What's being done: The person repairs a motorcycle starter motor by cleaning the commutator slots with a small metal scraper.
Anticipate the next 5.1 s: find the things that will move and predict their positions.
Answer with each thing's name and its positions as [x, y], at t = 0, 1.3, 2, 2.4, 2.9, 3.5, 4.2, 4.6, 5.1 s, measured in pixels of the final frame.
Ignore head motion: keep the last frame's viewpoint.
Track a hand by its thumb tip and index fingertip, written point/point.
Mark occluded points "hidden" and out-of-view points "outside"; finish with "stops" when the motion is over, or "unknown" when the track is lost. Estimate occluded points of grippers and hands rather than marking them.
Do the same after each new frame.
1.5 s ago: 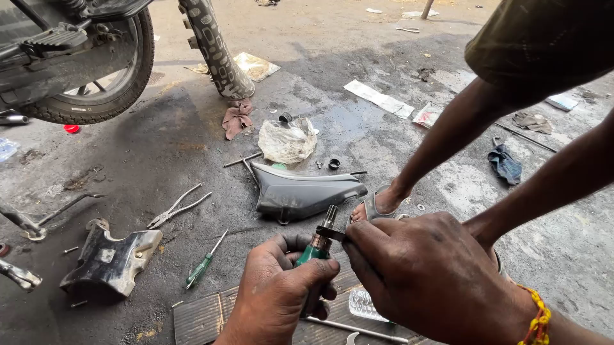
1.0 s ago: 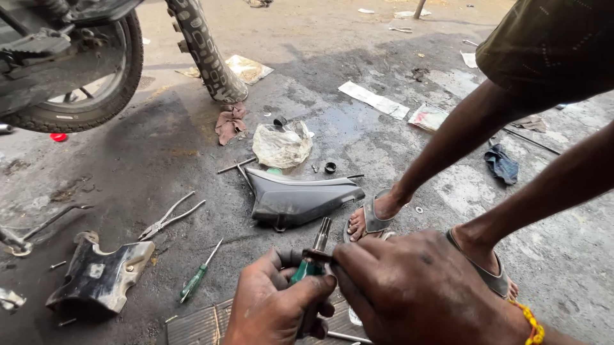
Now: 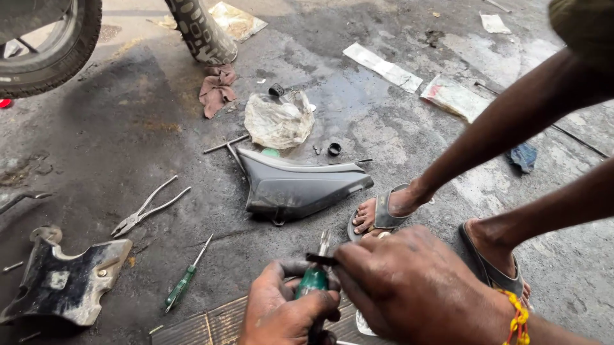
green starter motor armature: [314, 284] [345, 317] outside outside outside outside outside outside outside
small flat metal scraper blade: [325, 260] [385, 311] [401, 312] [390, 295] [386, 307] [387, 316] [388, 320] [399, 288] [385, 306]
left hand: [333, 288]/[317, 269] [370, 338]/[350, 302] outside/[375, 340] outside outside/[362, 344] outside outside/[358, 327] outside/[348, 327] outside/[339, 325]
right hand: [343, 282]/[360, 280] [411, 334]/[439, 337] [421, 344]/[424, 321] [414, 333]/[417, 305] [405, 341]/[402, 313] outside/[406, 323] outside/[403, 330] [426, 329]/[443, 319] outside/[413, 320]

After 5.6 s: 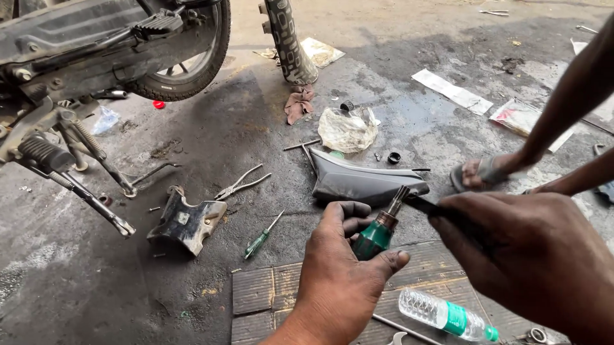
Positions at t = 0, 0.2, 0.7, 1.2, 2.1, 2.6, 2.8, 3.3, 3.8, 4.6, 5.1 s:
small flat metal scraper blade: [426, 206] [425, 210] [428, 210] [411, 218] [401, 214] [397, 213] [399, 210] [397, 216] [394, 222] stops
left hand: [408, 257]/[369, 212] [411, 259]/[370, 212] [420, 265]/[374, 212] [415, 253]/[377, 215] [395, 238]/[384, 221] [396, 236]/[387, 222] [395, 236]/[385, 221] [395, 235]/[385, 220] [394, 237]/[385, 220] [390, 234]/[383, 223] [387, 236]/[381, 223]
right hand: [443, 234]/[445, 218] [446, 234]/[439, 219] [442, 234]/[438, 217] [424, 247]/[422, 238] [413, 237]/[416, 225] [411, 231]/[411, 228] [412, 231]/[425, 231] [411, 233]/[424, 236] [411, 244]/[417, 242] [412, 245]/[414, 240] [417, 245]/[415, 238]

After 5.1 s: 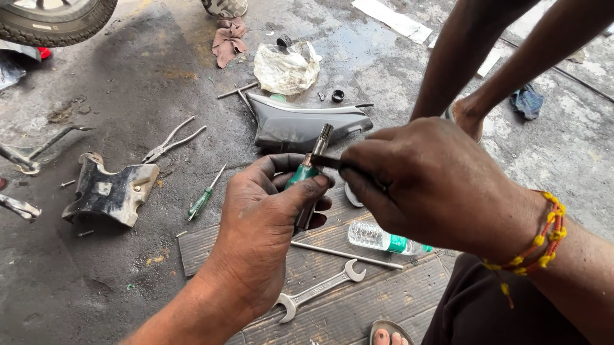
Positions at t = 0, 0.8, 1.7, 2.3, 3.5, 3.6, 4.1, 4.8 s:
small flat metal scraper blade: [330, 163] [329, 160] [330, 162] [331, 162] [334, 156] [334, 151] [328, 154] [328, 152]
left hand: [322, 180]/[317, 167] [323, 176]/[319, 166] [323, 180]/[322, 169] [325, 179]/[324, 169] [335, 192]/[320, 166] [333, 195]/[317, 165] [325, 179]/[327, 169] [316, 169]/[330, 171]
right hand: [353, 185]/[350, 177] [347, 180]/[351, 175] [348, 182]/[351, 176] [349, 182]/[353, 177] [348, 175]/[355, 170] [348, 172]/[351, 165] [340, 176]/[338, 162] [343, 174]/[340, 166]

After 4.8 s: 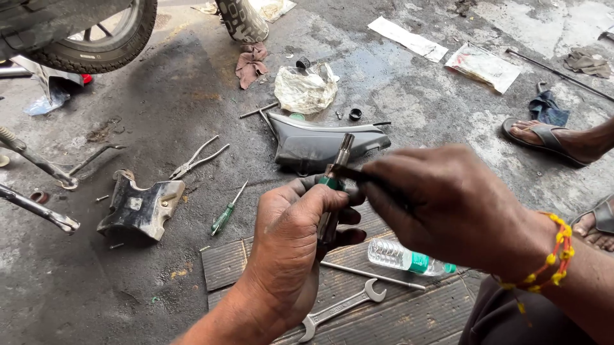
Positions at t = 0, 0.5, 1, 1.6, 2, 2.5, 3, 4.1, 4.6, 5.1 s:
left hand: [339, 189]/[352, 190] [324, 186]/[349, 195] [329, 190]/[344, 202] [330, 188]/[348, 198] [325, 187]/[347, 195] [336, 192]/[341, 203] [327, 187]/[339, 200] [320, 180]/[336, 192] [311, 178]/[337, 192] [312, 186]/[338, 199]

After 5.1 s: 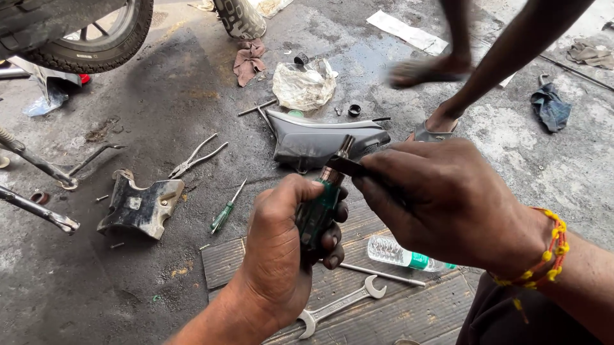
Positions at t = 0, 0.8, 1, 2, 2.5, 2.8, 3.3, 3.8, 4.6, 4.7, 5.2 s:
small flat metal scraper blade: [349, 168] [346, 169] [345, 176] [341, 179] [349, 165] [342, 176] [347, 173] [342, 175] [343, 174] [339, 183] [343, 174]
left hand: [309, 183]/[336, 195] [330, 194]/[342, 210] [327, 191]/[343, 208] [318, 181]/[339, 198] [328, 186]/[340, 205] [330, 186]/[340, 201] [333, 188]/[345, 201] [334, 189]/[345, 204] [331, 199]/[342, 211] [331, 199]/[342, 213] [328, 202]/[338, 209]
right hand: [362, 189]/[360, 175] [358, 195]/[355, 181] [356, 196]/[353, 183] [356, 205]/[348, 185] [364, 190]/[363, 176] [356, 199]/[347, 185] [357, 196]/[355, 182] [354, 197]/[346, 184] [359, 198]/[358, 185] [357, 206]/[349, 189] [361, 197]/[355, 178]

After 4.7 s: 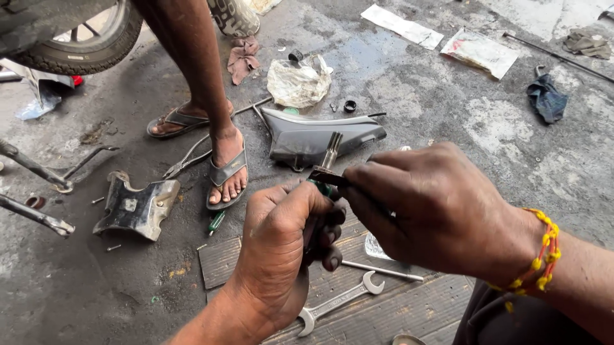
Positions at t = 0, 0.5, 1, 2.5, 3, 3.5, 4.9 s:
green starter motor armature: [316, 203] [314, 203] [311, 204] [311, 209] [309, 206] [311, 210] [310, 214]
left hand: [324, 195]/[336, 209] [321, 198]/[331, 205] [328, 206]/[321, 222] [313, 193]/[331, 202] [307, 186]/[329, 193] [306, 191]/[331, 204] [296, 194]/[334, 211]
right hand: [350, 201]/[341, 184] [354, 192]/[347, 173] [355, 200]/[344, 184] [352, 208]/[347, 192] [348, 195]/[344, 176] [354, 193]/[354, 185] [347, 192]/[344, 178]

